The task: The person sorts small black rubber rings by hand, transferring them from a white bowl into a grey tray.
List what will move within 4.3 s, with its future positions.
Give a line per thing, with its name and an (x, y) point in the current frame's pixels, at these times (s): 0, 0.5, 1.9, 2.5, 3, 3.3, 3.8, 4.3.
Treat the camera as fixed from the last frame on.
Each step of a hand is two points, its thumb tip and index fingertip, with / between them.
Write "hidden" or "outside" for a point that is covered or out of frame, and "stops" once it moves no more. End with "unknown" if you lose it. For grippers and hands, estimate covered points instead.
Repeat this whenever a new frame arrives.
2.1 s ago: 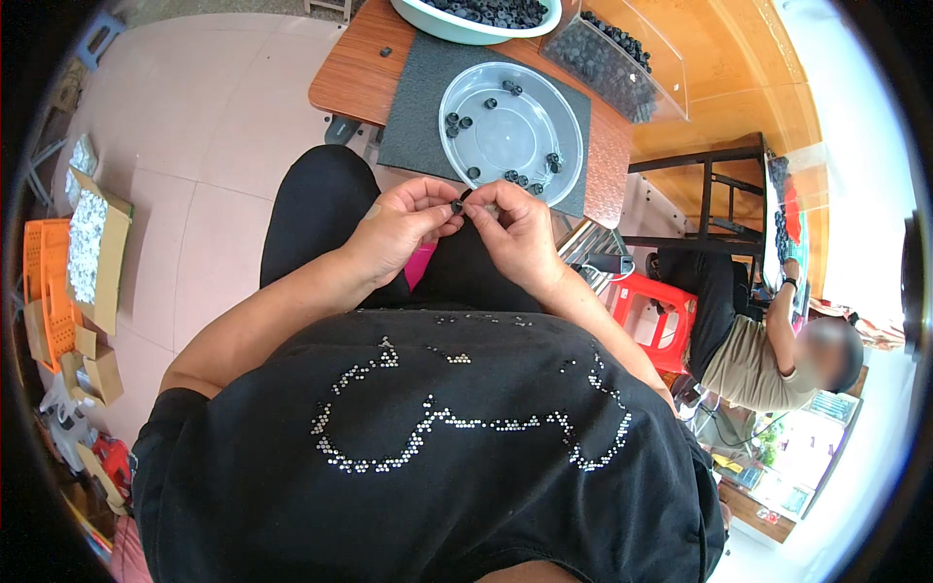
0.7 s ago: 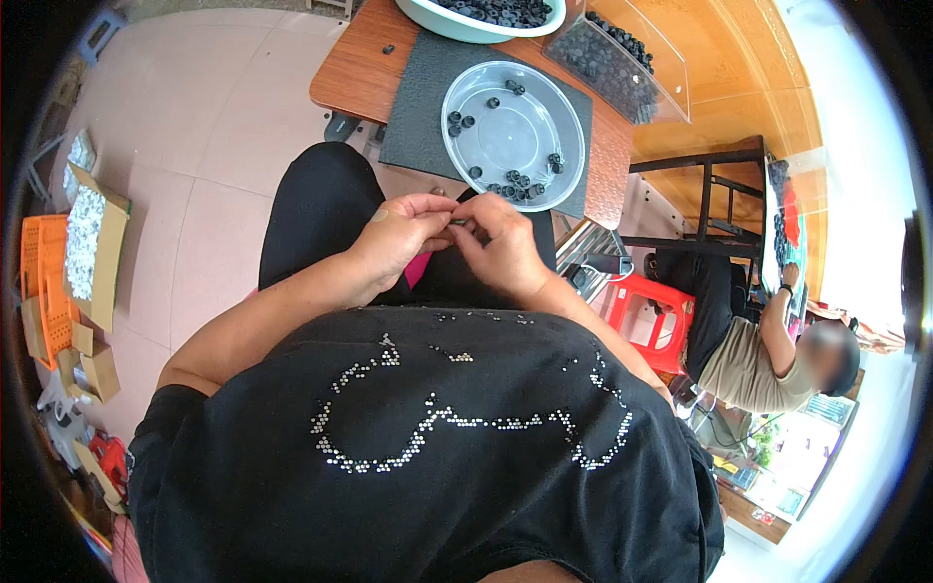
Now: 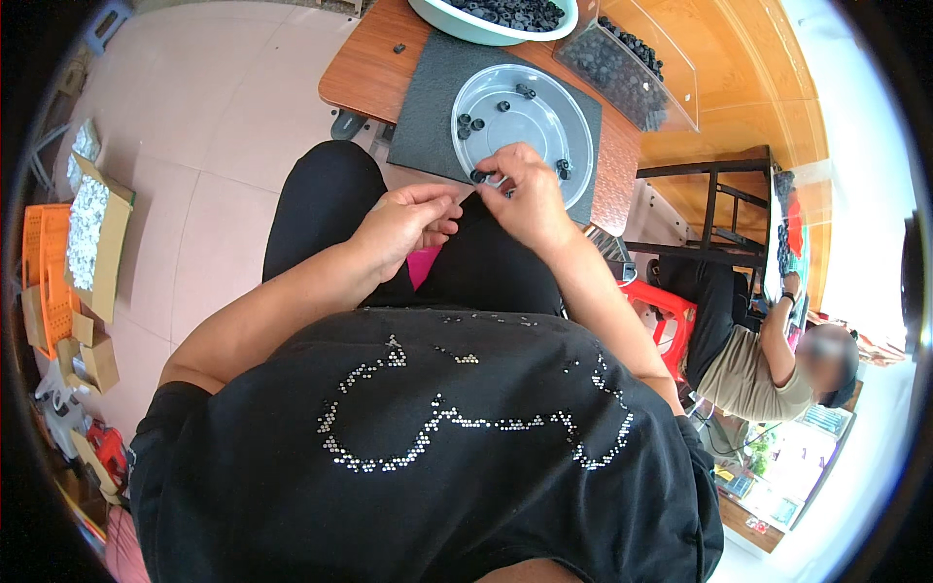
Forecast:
small black round cap: (465, 216) (465, 208) (472, 213) (478, 221) (480, 236) (481, 240) hidden hidden
small black ring: (478, 176) (482, 203) (480, 214) (484, 218) (484, 233) (487, 239) hidden hidden
left hand: (450, 197)/(462, 195) (456, 192)/(476, 198) (466, 195)/(485, 198) (472, 201)/(496, 203) (476, 211)/(491, 220) (479, 214)/(486, 227) (484, 219)/(483, 240) (484, 223)/(486, 250)
right hand: (489, 185)/(485, 166) (488, 212)/(487, 187) (491, 224)/(493, 208) (484, 230)/(495, 198) (488, 244)/(488, 213) (483, 250)/(485, 221) (481, 258)/(488, 237) (482, 261)/(491, 246)

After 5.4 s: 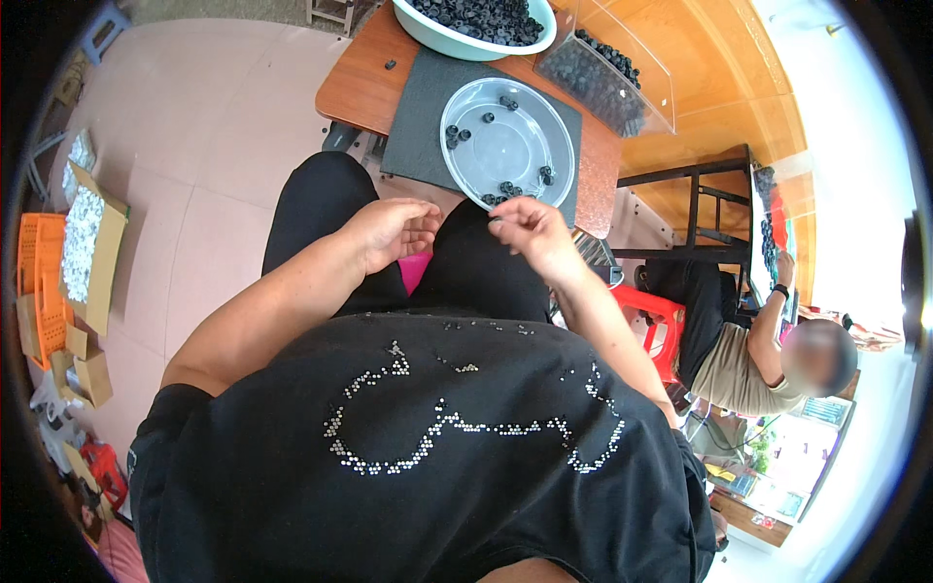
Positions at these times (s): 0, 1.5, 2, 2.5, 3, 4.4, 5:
handful of black rings: hidden (474, 10) (548, 29) (510, 135) stops
left hand: (434, 201)/(441, 210) (418, 199)/(429, 202) (417, 196)/(430, 202) (408, 198)/(420, 202) (435, 226)/(443, 224) (452, 163)/(454, 161) (467, 154)/(470, 145)
right hand: (504, 221)/(502, 210) (461, 10)/outside (538, 16)/(534, 8) (524, 129)/(518, 118) (525, 214)/(518, 184) (538, 175)/(536, 169) (536, 177)/(533, 171)

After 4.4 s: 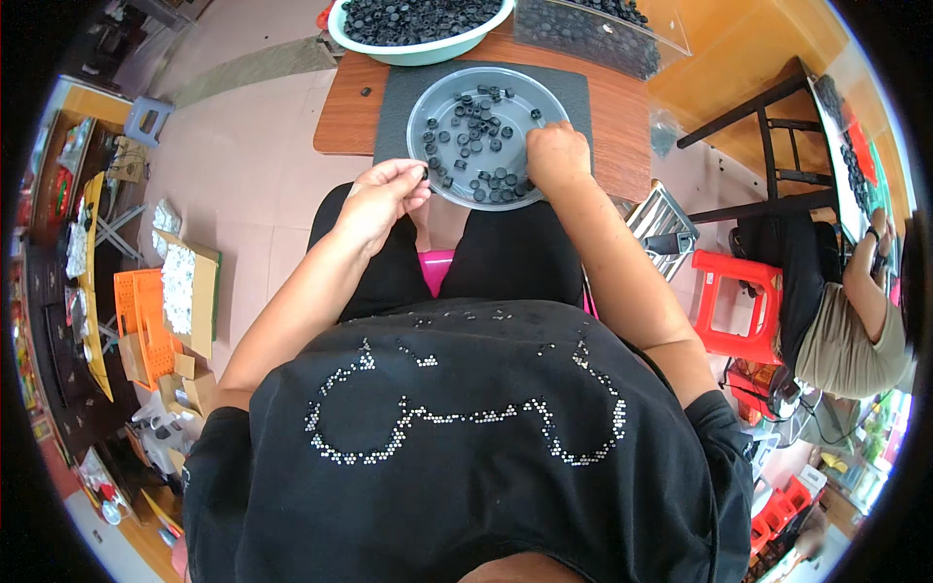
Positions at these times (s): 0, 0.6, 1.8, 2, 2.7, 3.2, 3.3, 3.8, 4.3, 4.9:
small black round cap: (426, 173) (431, 156) hidden hidden (458, 160) (458, 180) (458, 179) hidden hidden hidden
small black ring: hidden hidden hidden hidden (474, 167) (461, 182) (461, 179) (474, 163) (520, 132) (492, 143)
left hand: (424, 167)/(432, 164) (438, 154)/(444, 143) (476, 154)/(472, 143) (480, 151)/(477, 143) (445, 157)/(463, 144) (450, 171)/(465, 161) (450, 169)/(466, 163) (463, 158)/(480, 147) (466, 171)/(472, 158) (450, 127)/(471, 122)
right hand: (543, 151)/(542, 145) (542, 154)/(539, 147) (530, 136)/(532, 136) (551, 114)/(552, 118) (482, 160)/(480, 156) (478, 178)/(475, 173) (477, 176)/(472, 168) (486, 163)/(475, 142) (522, 135)/(524, 124) (499, 151)/(500, 135)

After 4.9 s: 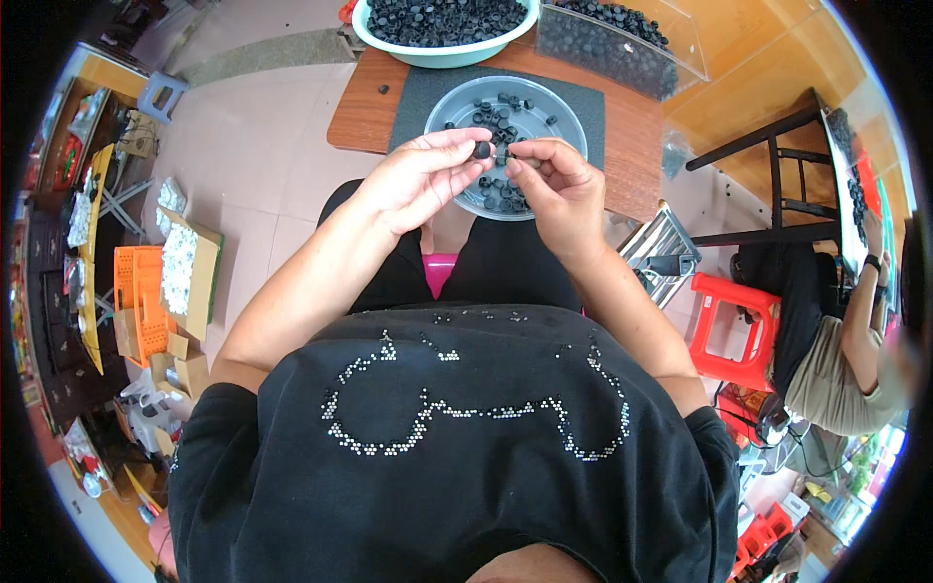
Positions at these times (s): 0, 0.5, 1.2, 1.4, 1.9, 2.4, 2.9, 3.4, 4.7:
small black ring: (509, 154) (500, 164) (492, 171) (491, 171) (490, 174) (488, 182) (491, 192) (490, 191) hidden
small black round cap: (481, 149) (479, 164) (482, 169) (484, 167) (486, 170) (486, 177) (488, 189) (487, 188) hidden
left hand: (469, 135)/(490, 132) (467, 151)/(484, 145) (470, 157)/(487, 148) (473, 158)/(489, 147) (471, 160)/(491, 152) (469, 167)/(488, 157) (477, 176)/(492, 172) (478, 176)/(493, 175) (454, 184)/(467, 174)
right hand: (515, 163)/(517, 147) (507, 172)/(509, 157) (500, 179)/(506, 162) (498, 179)/(506, 163) (491, 187)/(502, 158) (487, 194)/(495, 166) (487, 203)/(499, 186) (485, 200)/(499, 188) (522, 106)/(529, 104)

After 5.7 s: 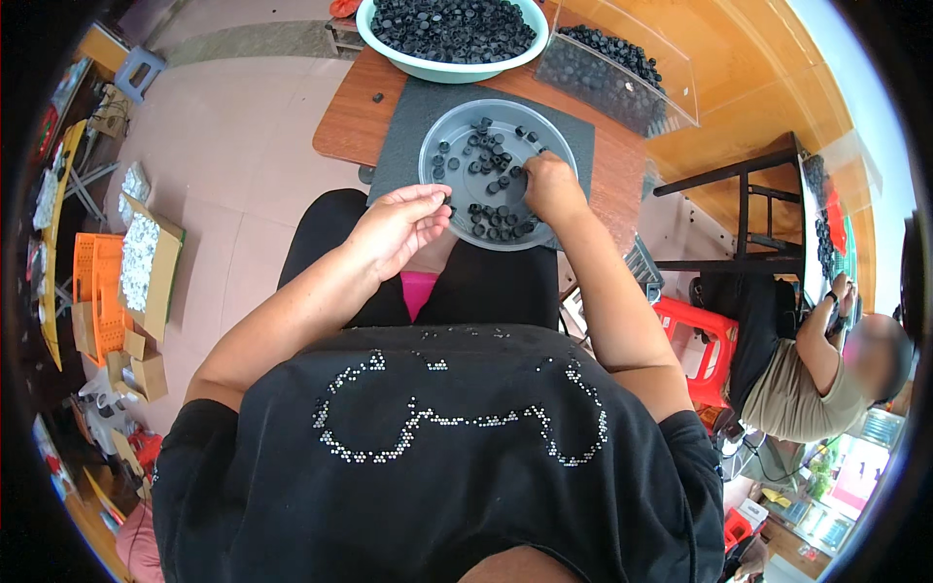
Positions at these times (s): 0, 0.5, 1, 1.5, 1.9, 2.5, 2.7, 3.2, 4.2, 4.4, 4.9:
small black round cap: (448, 200) (453, 207) (457, 208) (468, 218) (466, 227) (464, 234) (466, 238) (461, 238) (474, 202) (451, 201) (458, 202)
small black ring: hidden hidden hidden (479, 218) (473, 230) hidden hidden hidden (481, 205) (491, 194) (516, 202)
left hand: (442, 192)/(453, 190) (453, 204)/(463, 197) (457, 209)/(469, 200) (467, 222)/(477, 204) (466, 232)/(475, 214) (469, 239)/(482, 230) (470, 241)/(482, 230) (457, 241)/(473, 209) (465, 195)/(480, 188) (448, 188)/(463, 184) (451, 189)/(469, 190)
right hand: (538, 178)/(532, 170) (550, 194)/(543, 188) (539, 185)/(541, 182) (490, 212)/(485, 208) (487, 226)/(485, 220) (479, 237)/(476, 230) (480, 235)/(477, 230) (470, 242)/(468, 230) (479, 210)/(480, 193) (495, 199)/(497, 191) (531, 203)/(528, 187)

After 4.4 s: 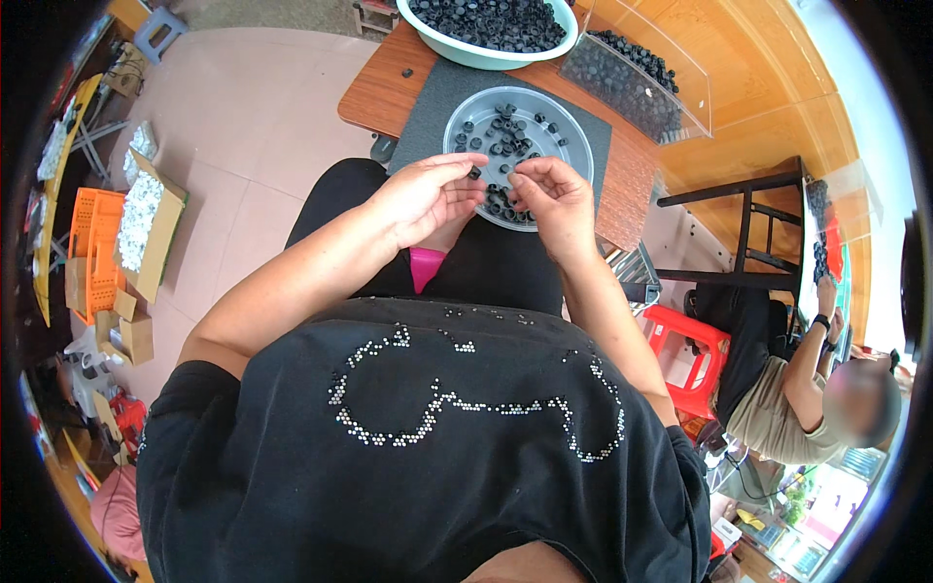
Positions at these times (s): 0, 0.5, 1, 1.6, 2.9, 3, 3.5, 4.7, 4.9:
small black round cap: (474, 173) (481, 175) (493, 175) (504, 182) (514, 188) stops
small black ring: (513, 171) (538, 180) (512, 196) (504, 193) (516, 194) stops
left hand: (473, 160)/(487, 160) (477, 160)/(492, 165) (484, 161)/(505, 163) (493, 170)/(514, 173) (507, 188)/(526, 178) (510, 191)/(529, 178) stops
right hand: (517, 176)/(520, 169) (553, 182)/(551, 167) (519, 201)/(525, 187) (508, 202)/(512, 190) (524, 201)/(532, 187) (527, 199)/(537, 185) (533, 197)/(538, 182) (522, 204)/(534, 186) (518, 203)/(531, 177)

